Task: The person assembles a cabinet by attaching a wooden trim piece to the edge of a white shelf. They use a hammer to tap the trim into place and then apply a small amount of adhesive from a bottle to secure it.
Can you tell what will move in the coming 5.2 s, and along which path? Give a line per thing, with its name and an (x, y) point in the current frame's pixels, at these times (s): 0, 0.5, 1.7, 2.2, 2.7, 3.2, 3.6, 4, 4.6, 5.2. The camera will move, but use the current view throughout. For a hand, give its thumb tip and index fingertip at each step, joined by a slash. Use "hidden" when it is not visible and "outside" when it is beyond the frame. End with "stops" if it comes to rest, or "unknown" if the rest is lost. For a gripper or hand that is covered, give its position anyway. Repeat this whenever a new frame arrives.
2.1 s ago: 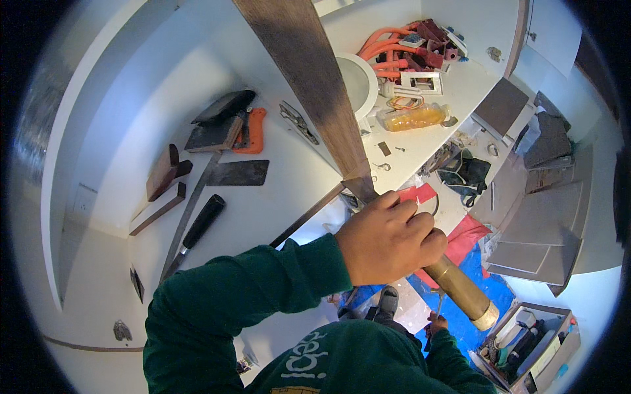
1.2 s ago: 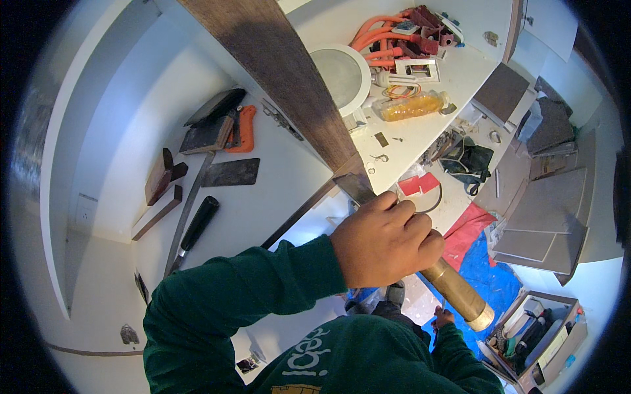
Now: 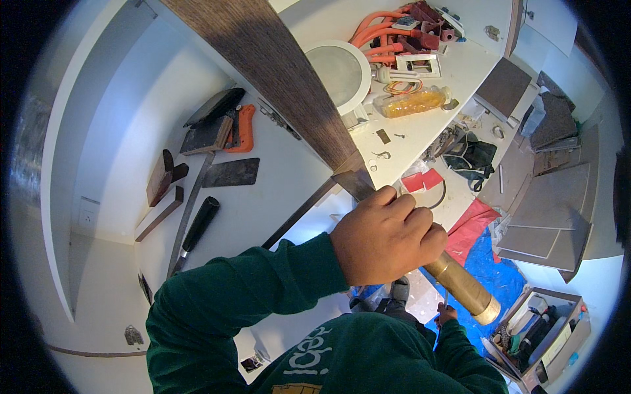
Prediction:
wooden-handled chisel: (440, 264) (443, 262) (448, 253) (456, 241) (464, 230) (469, 222) (476, 221) (474, 220) (473, 221) (461, 223)
claw hammer with teal grip: (445, 308) (445, 306) (445, 299) (451, 300) (455, 310) (456, 314) (460, 314) (467, 313) (501, 336) (476, 326)
left hand: (418, 245)/(421, 236) (420, 242)/(424, 234) (427, 244)/(431, 229) (434, 240)/(439, 221) (444, 232)/(444, 211) (449, 228)/(451, 206) (453, 226)/(458, 208) (451, 225)/(455, 207) (451, 228)/(454, 207) (441, 227)/(441, 205)
right hand: (440, 303)/(438, 312) (440, 302)/(438, 311) (440, 299)/(440, 308) (447, 297)/(445, 305) (451, 305)/(447, 312) (454, 309)/(446, 314) (459, 308)/(451, 312) (474, 306)/(460, 308) (520, 336)/(501, 324) (500, 323)/(473, 320)

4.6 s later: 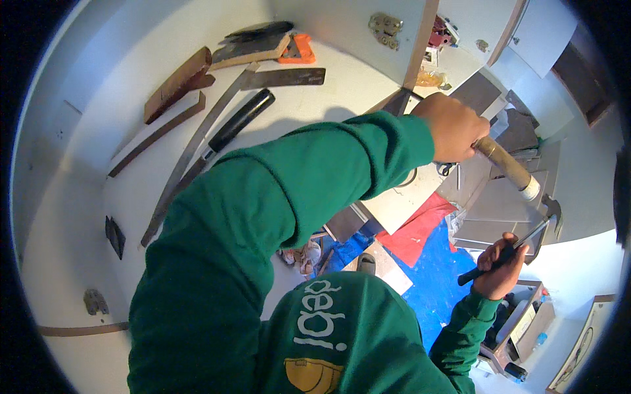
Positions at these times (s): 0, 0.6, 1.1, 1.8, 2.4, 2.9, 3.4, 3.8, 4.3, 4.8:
claw hammer with teal grip: (513, 248) (496, 234) (530, 259) (516, 255) (502, 236) (501, 232) (505, 226) (507, 234) (524, 247) (528, 251)
left hand: (468, 151)/(469, 135) (461, 149)/(462, 131) (458, 151)/(462, 131) (464, 154)/(464, 138) (470, 148)/(469, 134) (467, 154)/(467, 135) (458, 160)/(466, 136) (456, 160)/(466, 133) (466, 154)/(469, 133) (467, 155)/(468, 133)
right hand: (528, 244)/(510, 238) (514, 227)/(492, 231) (542, 254)/(521, 250) (533, 251)/(513, 250) (521, 227)/(497, 232) (516, 229)/(492, 232) (516, 227)/(494, 228) (513, 233)/(491, 232) (538, 247)/(517, 241) (540, 251)/(520, 243)

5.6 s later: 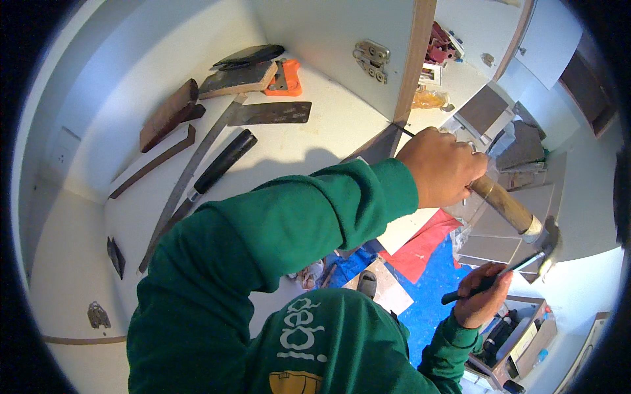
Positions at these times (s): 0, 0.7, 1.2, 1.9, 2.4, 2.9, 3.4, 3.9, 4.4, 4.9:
wooden-handled chisel: (480, 183) (480, 183) (487, 181) (485, 183) (496, 259) (435, 278) (208, 281) (174, 257) (159, 263) (156, 259)
claw hammer with teal grip: (501, 274) (493, 273) (512, 281) (486, 275) (496, 292) (465, 250) (358, 181) (174, 163) (158, 178) (168, 176)
left hand: (464, 190)/(465, 170) (463, 190)/(465, 169) (468, 188)/(469, 172) (467, 188)/(467, 170) (476, 251)/(487, 235) (412, 283)/(425, 258) (206, 287)/(183, 279) (187, 271)/(159, 254) (170, 278)/(152, 256) (160, 282)/(140, 251)
right hand: (515, 275)/(492, 274) (507, 277)/(482, 276) (525, 280)/(502, 277) (505, 271)/(482, 272) (510, 286)/(492, 289) (469, 253)/(460, 269) (395, 217)/(402, 194) (190, 158)/(193, 150) (169, 175)/(172, 164) (410, 127)/(414, 107)

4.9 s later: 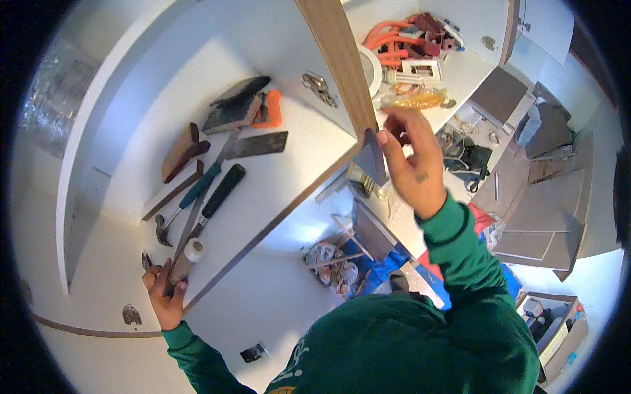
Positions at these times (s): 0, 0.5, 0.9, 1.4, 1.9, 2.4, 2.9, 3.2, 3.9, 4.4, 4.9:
small wood trim offcut: hidden hidden hidden hidden hidden hidden hidden (378, 130) (384, 136) (372, 204) hidden
right hand: (376, 142)/(377, 121) (372, 148)/(380, 130) (371, 147)/(379, 130) (374, 145)/(380, 122) (376, 145)/(384, 132) (377, 144)/(387, 134) (377, 143)/(381, 120) (380, 141)/(381, 122) (389, 144)/(395, 135) (378, 208)/(367, 198) (367, 157)/(355, 143)

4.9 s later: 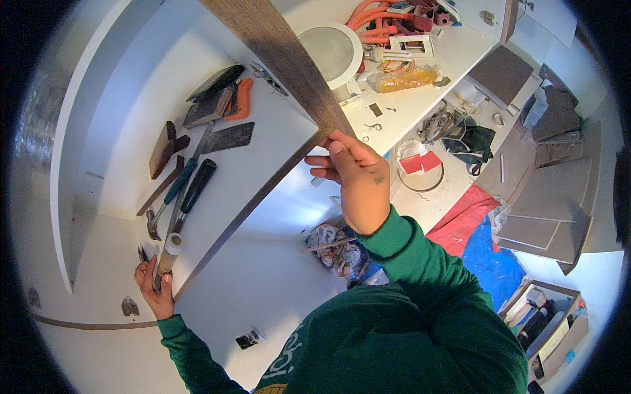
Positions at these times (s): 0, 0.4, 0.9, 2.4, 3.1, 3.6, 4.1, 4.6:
left hand: (169, 274)/(154, 258) (167, 276)/(153, 259) (158, 285)/(139, 269) (324, 146)/(320, 133) (325, 140)/(320, 132) (334, 151)/(338, 138) (276, 165)/(268, 163) (257, 182)/(247, 188)
right hand: (338, 145)/(327, 129) (334, 167)/(338, 125) (342, 164)/(344, 126) (353, 164)/(347, 122) (349, 151)/(339, 127) (394, 179)/(387, 173) (405, 169)/(400, 167) (230, 137)/(231, 126)

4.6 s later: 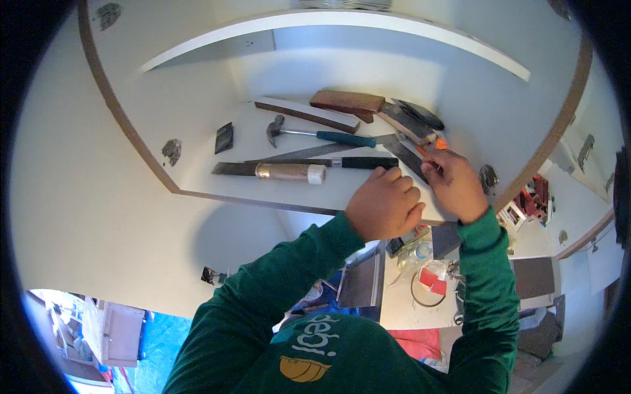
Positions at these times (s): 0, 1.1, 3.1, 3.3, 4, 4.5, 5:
flat metal plane blade: (409, 159) (491, 250) (468, 238) (469, 236) (466, 235) stops
left hand: (418, 211)/(407, 206) (418, 216)/(409, 212) (443, 229)/(453, 217) (443, 227)/(453, 216) (447, 230)/(456, 222) (450, 234)/(467, 224) (454, 233)/(468, 226)
right hand: (427, 169)/(429, 162) (488, 266)/(494, 254) (472, 245)/(477, 242) (473, 241)/(478, 237) (479, 248)/(480, 242) (475, 250)/(479, 243) (468, 247)/(475, 247)

